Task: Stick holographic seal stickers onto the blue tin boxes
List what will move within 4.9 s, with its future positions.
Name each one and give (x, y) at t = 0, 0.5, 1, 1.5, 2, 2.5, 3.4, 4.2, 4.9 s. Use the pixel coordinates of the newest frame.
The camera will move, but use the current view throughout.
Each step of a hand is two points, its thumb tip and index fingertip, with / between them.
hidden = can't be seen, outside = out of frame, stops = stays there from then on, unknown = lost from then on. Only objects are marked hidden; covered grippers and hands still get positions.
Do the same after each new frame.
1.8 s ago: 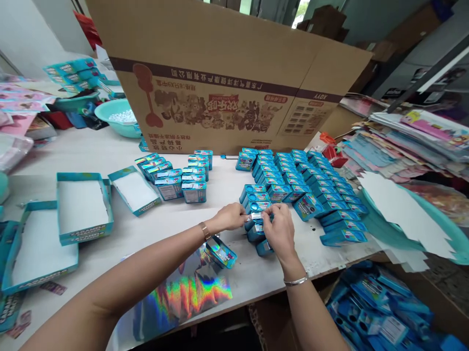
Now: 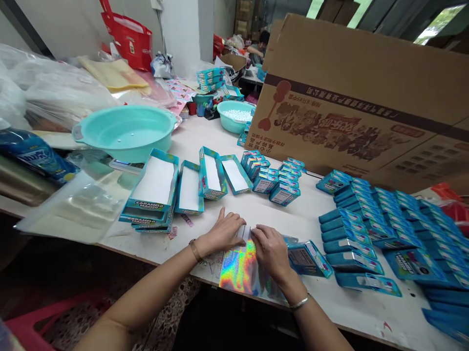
holographic sticker sheet: (253, 267) (253, 267) (252, 265) (253, 267) (251, 265) (252, 263) (252, 264) (271, 264) (271, 264)
holographic seal sticker: hidden hidden hidden hidden hidden (270, 246) (257, 202) (429, 226) (374, 208)
holographic seal sticker: hidden hidden hidden hidden hidden hidden (261, 238) (372, 246) (348, 231)
left hand: (245, 243)/(244, 228) (243, 241)/(244, 229) (243, 235)/(243, 229) (243, 226)/(240, 231) (243, 224)/(235, 230) (243, 224)/(237, 231) (242, 226)/(239, 230) (355, 239)/(349, 246) (336, 231)/(330, 235)
right hand: (254, 236)/(250, 233) (256, 236)/(251, 235) (257, 235)/(251, 235) (257, 229)/(254, 224) (259, 234)/(253, 232) (272, 252)/(267, 250) (267, 233)/(269, 208) (390, 244)/(427, 227) (363, 233)/(378, 210)

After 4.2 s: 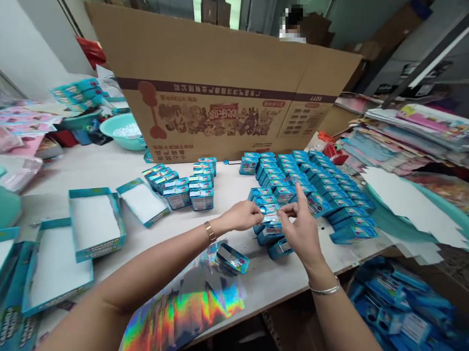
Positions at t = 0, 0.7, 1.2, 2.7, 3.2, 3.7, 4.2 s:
holographic sticker sheet: (183, 304) (183, 304) (183, 304) (183, 304) (189, 302) (195, 301) (199, 298)
holographic seal sticker: (295, 181) (270, 179) (264, 185) hidden hidden hidden hidden
holographic seal sticker: (270, 217) (261, 208) (266, 209) (266, 209) hidden hidden hidden
left hand: (258, 219)/(255, 228) (254, 212)/(250, 219) (260, 193)/(252, 179) (237, 209)/(234, 210) (186, 284)/(179, 260) (184, 276)/(177, 266) (182, 277)/(177, 266)
right hand: (280, 210)/(294, 183) (271, 204)/(272, 180) (274, 196)/(270, 181) (270, 195)/(271, 183) (189, 267)/(179, 251) (190, 262)/(182, 258) (191, 270)/(183, 271)

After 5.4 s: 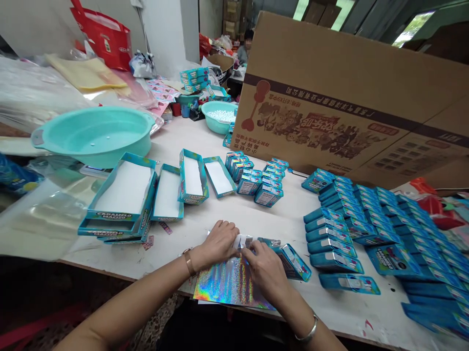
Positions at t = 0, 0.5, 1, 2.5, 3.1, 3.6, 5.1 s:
holographic sticker sheet: (234, 274) (241, 273) (241, 267) stops
holographic seal sticker: (248, 242) (259, 261) (333, 217) (328, 209) (328, 210) (337, 212) hidden
holographic seal sticker: hidden hidden hidden (341, 233) (335, 233) (361, 223) (331, 183)
left hand: (239, 252)/(235, 240) (242, 274)/(249, 232) (318, 221)/(309, 227) (317, 207)/(314, 209) (318, 209)/(311, 214) (337, 197)/(330, 204) (349, 231)/(334, 195)
right hand: (250, 256)/(243, 255) (274, 261)/(270, 266) (341, 213)/(340, 216) (334, 210)/(337, 214) (332, 214)/(336, 211) (357, 197)/(365, 202) (366, 236)/(383, 215)

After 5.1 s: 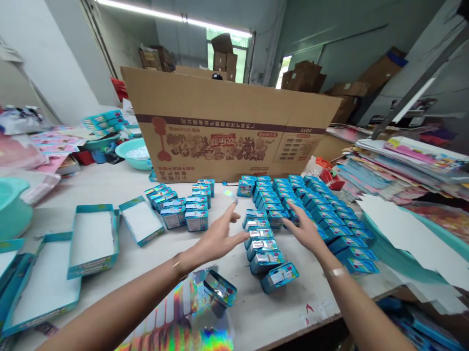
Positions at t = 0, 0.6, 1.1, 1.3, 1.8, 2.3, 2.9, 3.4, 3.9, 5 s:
row of blue tin boxes: (264, 248) (251, 234) (220, 215) stops
row of blue tin boxes: (267, 199) (267, 199) (267, 199) (267, 199) (269, 206) (269, 207) (267, 233) (273, 240) (268, 238) (272, 257)
holographic seal sticker: (229, 194) (249, 186) (239, 168) (260, 167) (271, 177) (273, 173) (288, 192) (250, 206) (236, 230) (313, 337)
left hand: (249, 234)/(238, 203) (253, 209)/(250, 188) (238, 191)/(236, 166) (261, 188)/(255, 167) (269, 194)/(269, 177) (269, 187)/(268, 169) (287, 212)/(286, 193) (275, 231)/(250, 208) (268, 241)/(235, 225) (286, 294)/outside
right hand: (284, 225)/(288, 202) (245, 262)/(251, 241) (236, 245)/(241, 212) (277, 225)/(267, 195) (272, 227)/(272, 200) (272, 227)/(272, 200) (253, 250)/(268, 226) (304, 224)/(293, 219) (290, 226)/(286, 221) (346, 289)/(293, 286)

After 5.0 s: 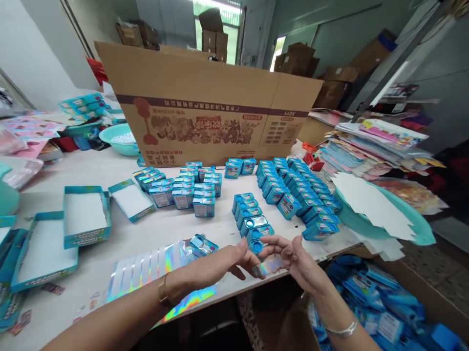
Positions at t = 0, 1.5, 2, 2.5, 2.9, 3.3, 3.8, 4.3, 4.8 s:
holographic sticker sheet: (158, 281) (158, 281) (160, 288) (171, 285) (166, 288) (169, 286) (175, 283) (170, 287) (169, 286)
single blue tin box: (204, 246) (204, 246) (204, 246) (216, 238) (221, 239) stops
holographic seal sticker: (270, 265) (260, 247) hidden hidden hidden hidden hidden hidden hidden
holographic seal sticker: hidden hidden hidden hidden hidden (174, 251) (179, 262) (142, 234) (146, 235)
left hand: (248, 233)/(266, 277) (252, 291)/(257, 300) (165, 264)/(163, 242) (168, 264)/(165, 254) (169, 262)/(165, 255) (168, 262)/(165, 254) (168, 261)/(166, 253) (166, 261)/(165, 239) (168, 260)/(167, 244)
right hand: (298, 231)/(263, 239) (272, 240)/(267, 230) (165, 294)/(158, 278) (215, 239)/(219, 223) (177, 252)/(172, 240) (183, 251)/(177, 245) (187, 265)/(170, 261) (163, 249)/(145, 234) (163, 252)/(148, 236)

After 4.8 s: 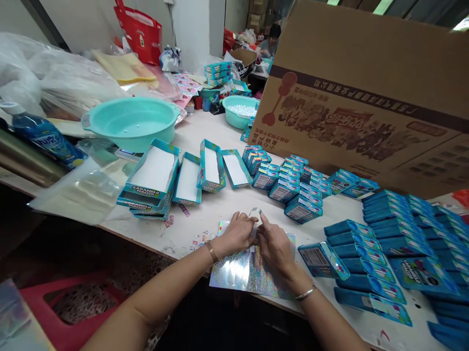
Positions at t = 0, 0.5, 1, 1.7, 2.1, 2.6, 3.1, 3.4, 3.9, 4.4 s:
holographic seal sticker: (254, 210) (255, 213) (254, 215) (263, 215) (258, 215) (261, 215) outside outside (466, 280) (454, 267)
holographic seal sticker: hidden hidden hidden hidden hidden (262, 245) outside outside (391, 292) (396, 290)
left hand: (258, 240)/(258, 224) (257, 240)/(256, 231) (257, 241)/(256, 231) (259, 242)/(255, 233) (258, 240)/(255, 233) (253, 242)/(252, 233) outside/(338, 297) (409, 341)/(375, 332) (376, 282)/(357, 284) (401, 284)/(371, 288)
right hand: (261, 232)/(261, 213) (263, 232)/(263, 215) (263, 233)/(260, 218) (264, 236)/(269, 217) (263, 235)/(262, 218) (270, 243)/(269, 223) outside outside (421, 301)/(460, 286) (419, 294)/(449, 278)

